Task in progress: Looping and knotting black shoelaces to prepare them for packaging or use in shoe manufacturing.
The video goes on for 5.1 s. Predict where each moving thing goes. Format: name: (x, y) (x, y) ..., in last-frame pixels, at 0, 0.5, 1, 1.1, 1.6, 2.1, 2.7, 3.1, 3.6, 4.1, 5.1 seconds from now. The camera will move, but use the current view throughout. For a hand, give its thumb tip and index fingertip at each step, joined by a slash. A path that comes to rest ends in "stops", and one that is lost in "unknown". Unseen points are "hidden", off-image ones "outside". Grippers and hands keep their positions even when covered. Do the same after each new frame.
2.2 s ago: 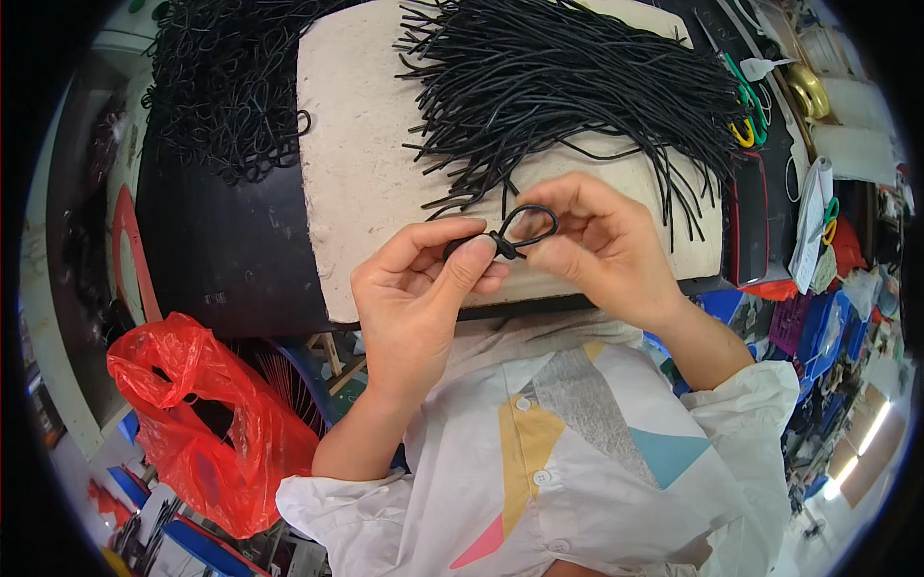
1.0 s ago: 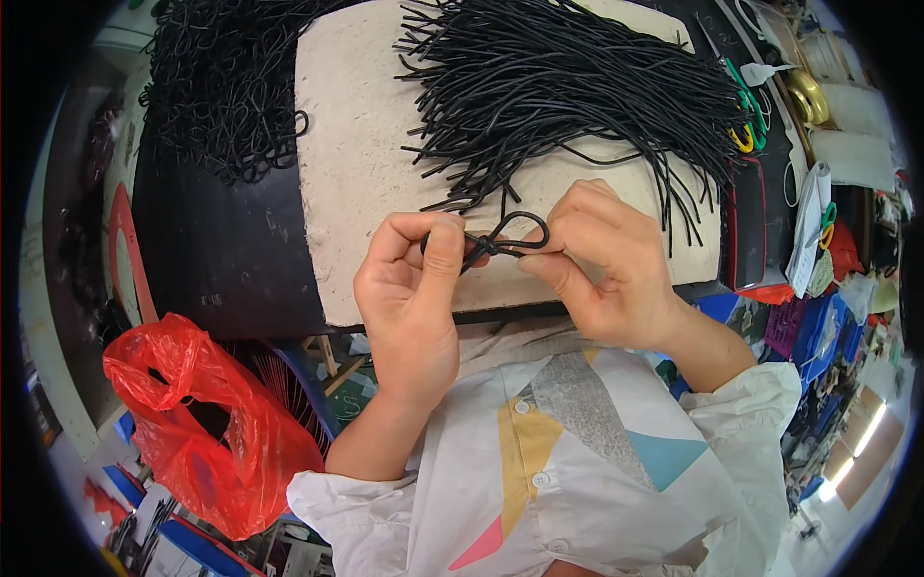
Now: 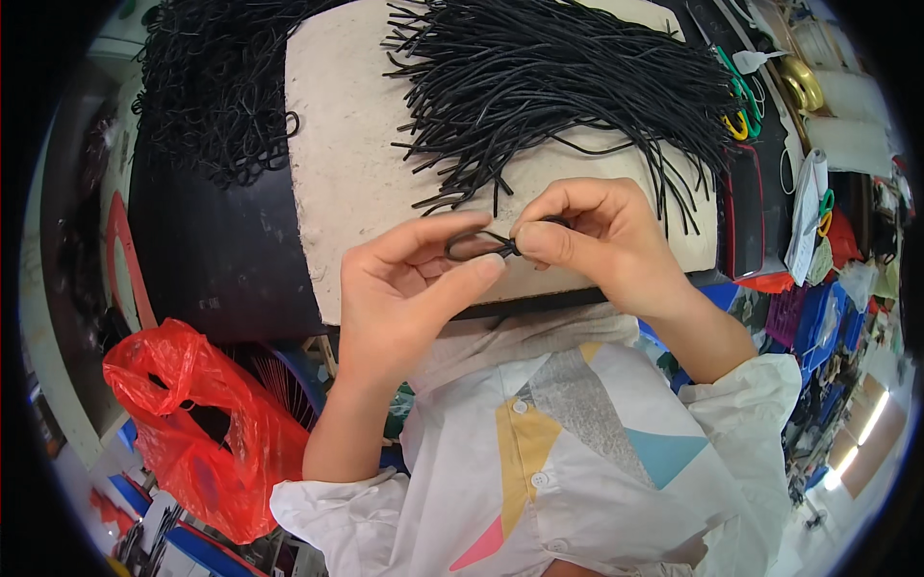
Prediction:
black shoelace: (510, 247) (505, 268) (501, 282) hidden hidden hidden hidden hidden hidden hidden hidden
black shoelace: hidden hidden hidden hidden (513, 78) (500, 163) (501, 211) (500, 216) (500, 222) (509, 210) (472, 219)
left hand: (482, 261)/(480, 229) (467, 252)/(486, 251) (476, 269)/(483, 271) (334, 182)/(336, 166) (427, 120)/(428, 73) (411, 187)/(408, 143) (455, 236)/(452, 208) (484, 219)/(475, 184) (456, 229)/(453, 207) (494, 251)/(481, 207) (445, 215)/(445, 194)
right hand: (530, 243)/(521, 242) (526, 243)/(514, 245) (524, 244)/(517, 247) (553, 152)/(550, 140) (552, 84)/(551, 67) (548, 169)/(543, 147) (555, 212)/(547, 191) (522, 225)/(515, 210) (535, 226)/(538, 221) (530, 210)/(544, 198) (528, 238)/(520, 232)

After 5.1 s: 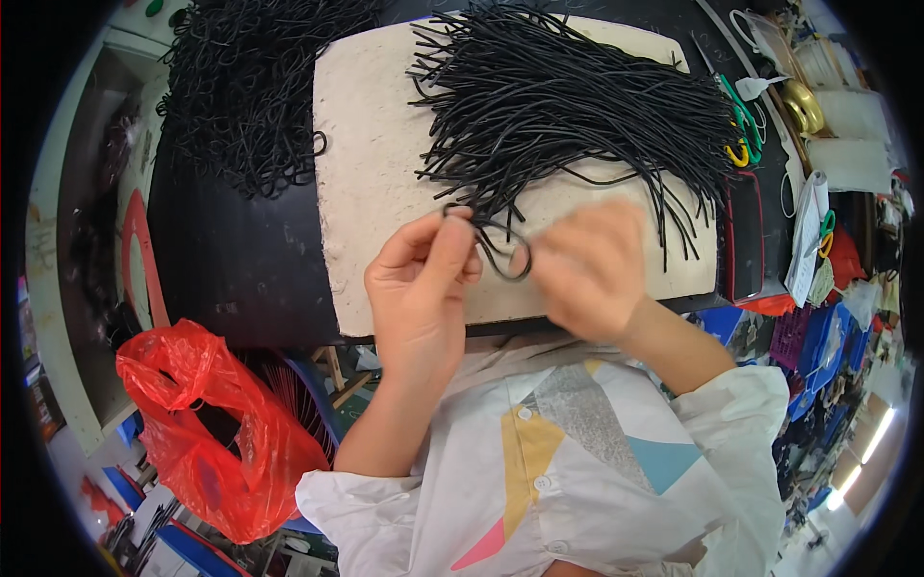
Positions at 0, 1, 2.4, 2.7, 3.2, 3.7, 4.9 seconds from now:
black shoelace: (488, 242) (526, 294) (519, 283) (523, 285) (512, 268) (510, 268) (489, 271)
left hand: (464, 238)/(464, 218) (502, 285)/(497, 262) (497, 276)/(503, 255) (501, 284)/(504, 263) (487, 272)/(487, 253) (494, 276)/(503, 260) (456, 249)/(465, 254)
right hand: (538, 261)/(530, 256) (545, 279)/(528, 272) (542, 265)/(533, 246) (543, 270)/(535, 247) (532, 275)/(525, 254) (527, 287)/(525, 261) (523, 280)/(530, 271)

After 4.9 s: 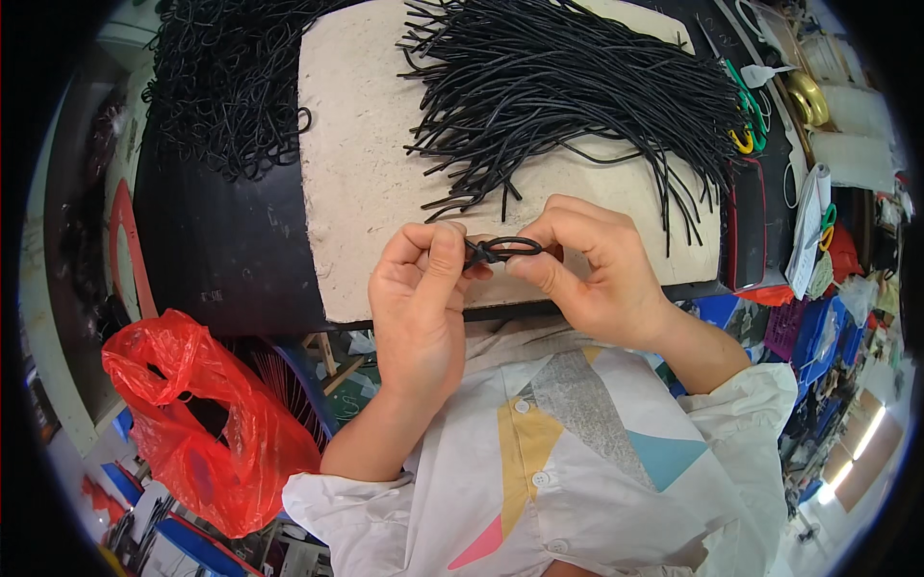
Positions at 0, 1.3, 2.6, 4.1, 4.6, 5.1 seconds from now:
black shoelace: (482, 252) (513, 258) (500, 257) hidden hidden hidden
black shoelace: hidden hidden hidden (544, 145) (511, 208) (506, 223)
left hand: (446, 229)/(456, 235) (495, 275)/(495, 227) (466, 240)/(492, 237) (468, 197)/(474, 170) (489, 208)/(484, 156) (458, 233)/(455, 202)
right hand: (519, 263)/(526, 253) (533, 244)/(524, 251) (535, 262)/(545, 279) (591, 156)/(583, 132) (527, 215)/(512, 197) (548, 252)/(549, 233)

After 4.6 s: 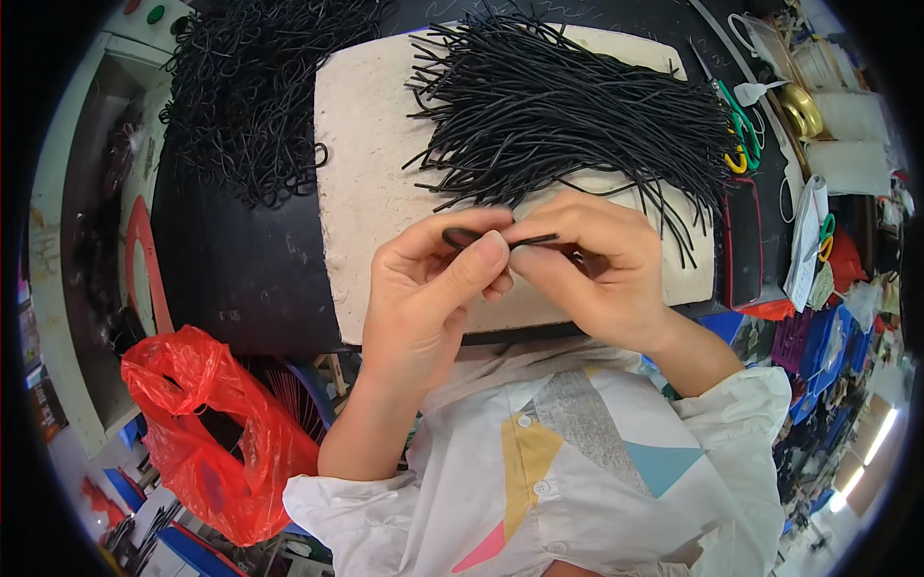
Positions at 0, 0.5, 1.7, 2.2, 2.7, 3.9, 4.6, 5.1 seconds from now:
black shoelace: (511, 244) (508, 256) (494, 276) (519, 294) (523, 306) (509, 292) stops
left hand: (491, 245)/(487, 197) (465, 265)/(462, 237) (476, 281)/(467, 258) (511, 301)/(512, 279) (506, 313)/(501, 295) (489, 291)/(495, 283) (497, 287)/(500, 273) (495, 291)/(498, 273)
right hand: (526, 250)/(512, 234) (547, 282)/(547, 264) (542, 228)/(531, 207) (525, 289)/(518, 260) (541, 298)/(525, 287) (539, 275)/(529, 256) (539, 280)/(528, 259) (540, 266)/(538, 262)

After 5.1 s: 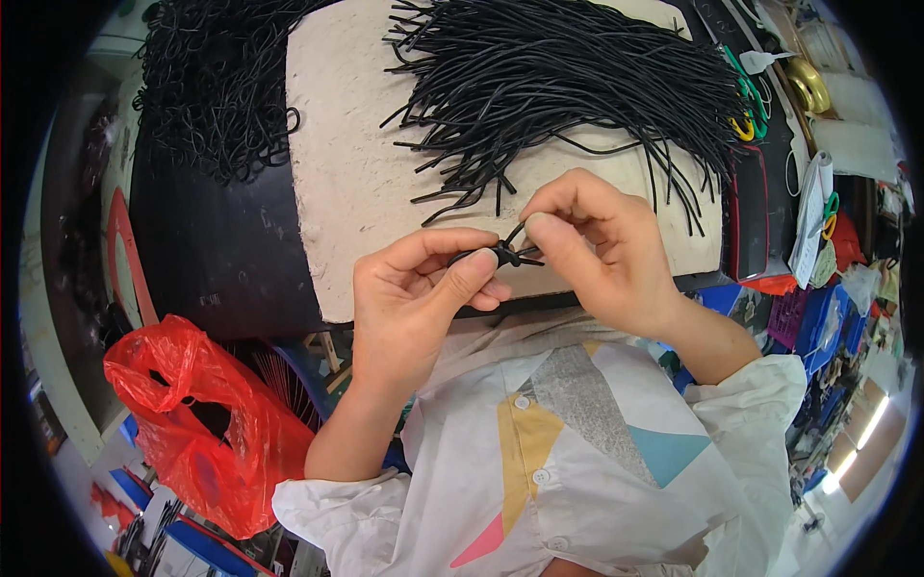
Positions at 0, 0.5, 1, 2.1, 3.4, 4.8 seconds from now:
black shoelace: (505, 254) (492, 247) (488, 247) (531, 293) (515, 257) hidden
left hand: (485, 259)/(488, 238) (471, 247)/(478, 231) (452, 229)/(465, 232) (518, 287)/(516, 288) (496, 252)/(503, 251) (433, 160)/(425, 133)
right hand: (536, 230)/(534, 226) (525, 255)/(531, 247) (522, 256)/(540, 252) (533, 262)/(542, 283) (534, 238)/(535, 252) (502, 185)/(485, 150)

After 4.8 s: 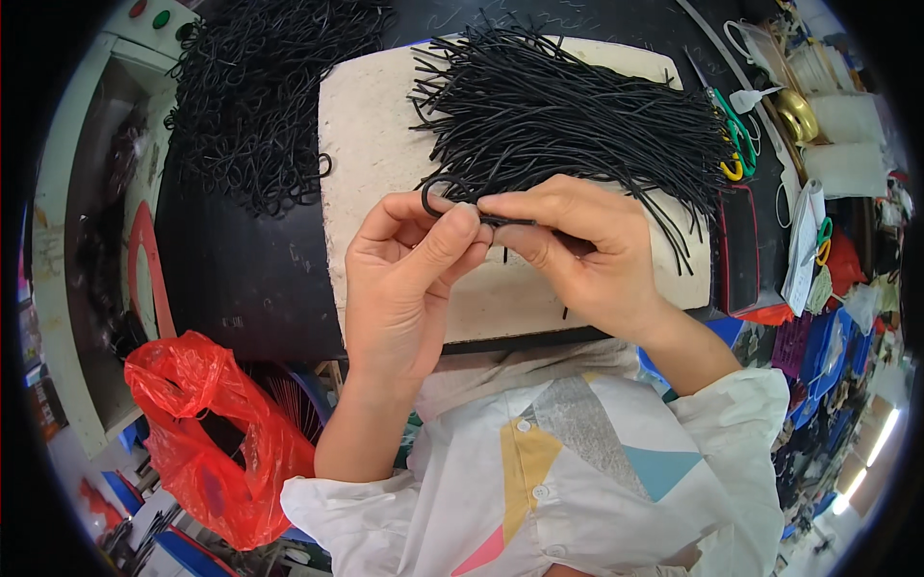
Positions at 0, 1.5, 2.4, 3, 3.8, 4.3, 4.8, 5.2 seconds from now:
black shoelace: (488, 219) (515, 271) (517, 287) (516, 303) (511, 277) (512, 292) (503, 282) (502, 286)
left hand: (454, 217)/(447, 193) (507, 285)/(508, 265) (503, 288)/(505, 265) (506, 301)/(499, 283) (482, 292)/(493, 277) (490, 291)/(495, 277) (487, 288)/(485, 271) (484, 288)/(494, 271)
right hand: (509, 238)/(496, 209) (526, 241)/(531, 193) (519, 274)/(520, 253) (535, 292)/(523, 281) (540, 270)/(534, 245) (538, 269)/(531, 244) (532, 283)/(527, 259) (525, 297)/(520, 273)

